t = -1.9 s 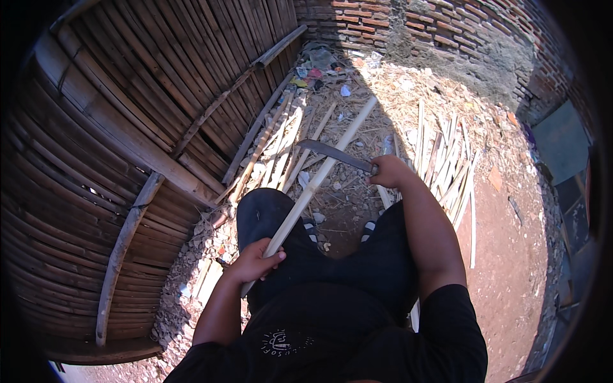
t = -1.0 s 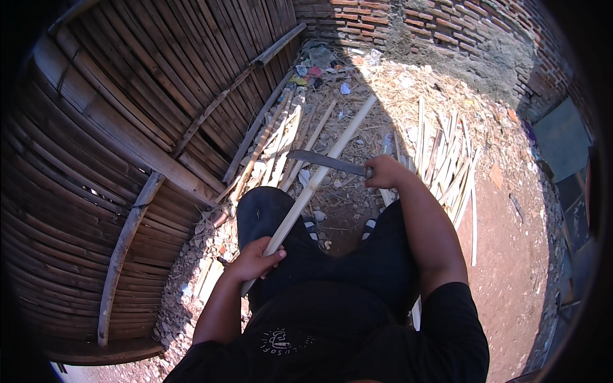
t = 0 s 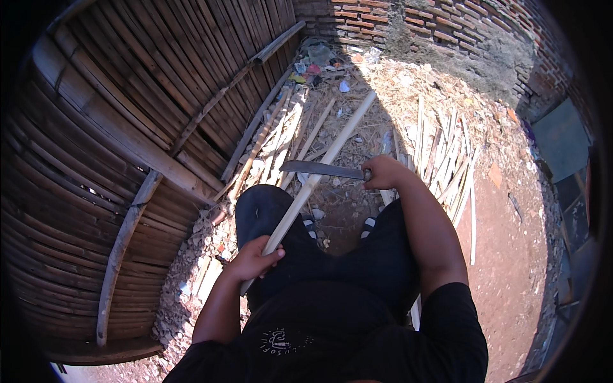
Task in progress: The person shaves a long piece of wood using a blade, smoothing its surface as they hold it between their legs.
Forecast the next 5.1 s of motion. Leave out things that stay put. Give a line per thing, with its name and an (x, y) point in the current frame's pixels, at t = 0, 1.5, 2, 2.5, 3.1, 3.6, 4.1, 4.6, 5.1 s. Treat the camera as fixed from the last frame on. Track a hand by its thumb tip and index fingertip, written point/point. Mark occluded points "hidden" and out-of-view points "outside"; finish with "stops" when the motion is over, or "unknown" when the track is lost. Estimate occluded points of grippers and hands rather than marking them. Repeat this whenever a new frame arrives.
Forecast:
long pale bamboo strip: (311, 184) (334, 164) (339, 149) (334, 158) (330, 156) (317, 157) (313, 152) (332, 157) (317, 147)
steel machete: (331, 170) (315, 148) (315, 127) (336, 106) (329, 134) (301, 162) (313, 139) (341, 135) (338, 131)
left hand: (285, 253)/(279, 251) (281, 262)/(274, 254) (285, 265)/(274, 258) (306, 256)/(295, 238) (314, 226)/(315, 224) (283, 228)/(287, 229) (295, 220)/(295, 221) (313, 222)/(311, 221) (297, 215)/(292, 219)
right hand: (365, 188)/(364, 172) (347, 178)/(353, 166) (341, 173)/(345, 163) (339, 172)/(342, 163) (355, 165)/(361, 154) (347, 172)/(349, 162) (347, 161)/(356, 149) (373, 162)/(379, 153) (369, 159)/(375, 151)

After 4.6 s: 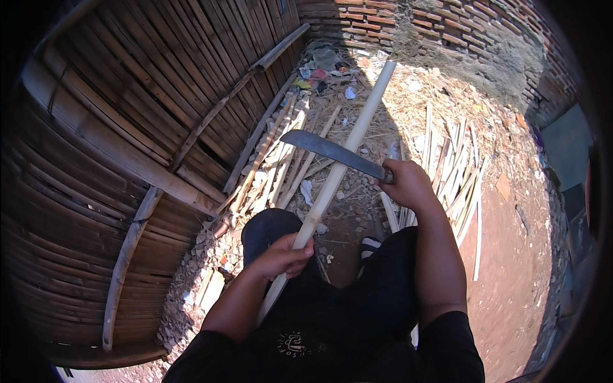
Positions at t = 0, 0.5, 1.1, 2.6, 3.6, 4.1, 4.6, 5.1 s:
long pale bamboo strip: (332, 182) (317, 170) (316, 175) (316, 175) (319, 179) stops
steel machete: (343, 156) (340, 151) (347, 143) (329, 169) (336, 153) (313, 190) (317, 186) (337, 159)
left hand: (310, 250)/(309, 248) (295, 242)/(291, 244) (299, 243)/(296, 243) (302, 243)/(298, 242) (306, 248)/(299, 243) stops
right hand: (376, 186)/(382, 176) (372, 182)/(379, 172) (372, 178)/(379, 167) (362, 193)/(364, 178) (365, 184)/(368, 170) (355, 199)/(355, 184) (355, 202)/(358, 191) (367, 189)/(370, 175)

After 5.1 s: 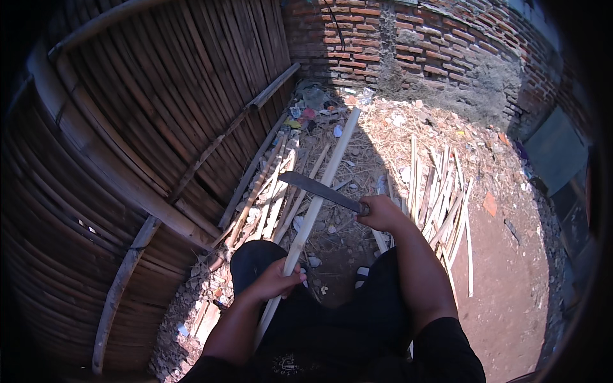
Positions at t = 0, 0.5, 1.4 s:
steel machete: (329, 193) (343, 176) (314, 214)
right hand: (357, 220)/(359, 207) (364, 210)/(369, 198) (349, 229)/(351, 217)

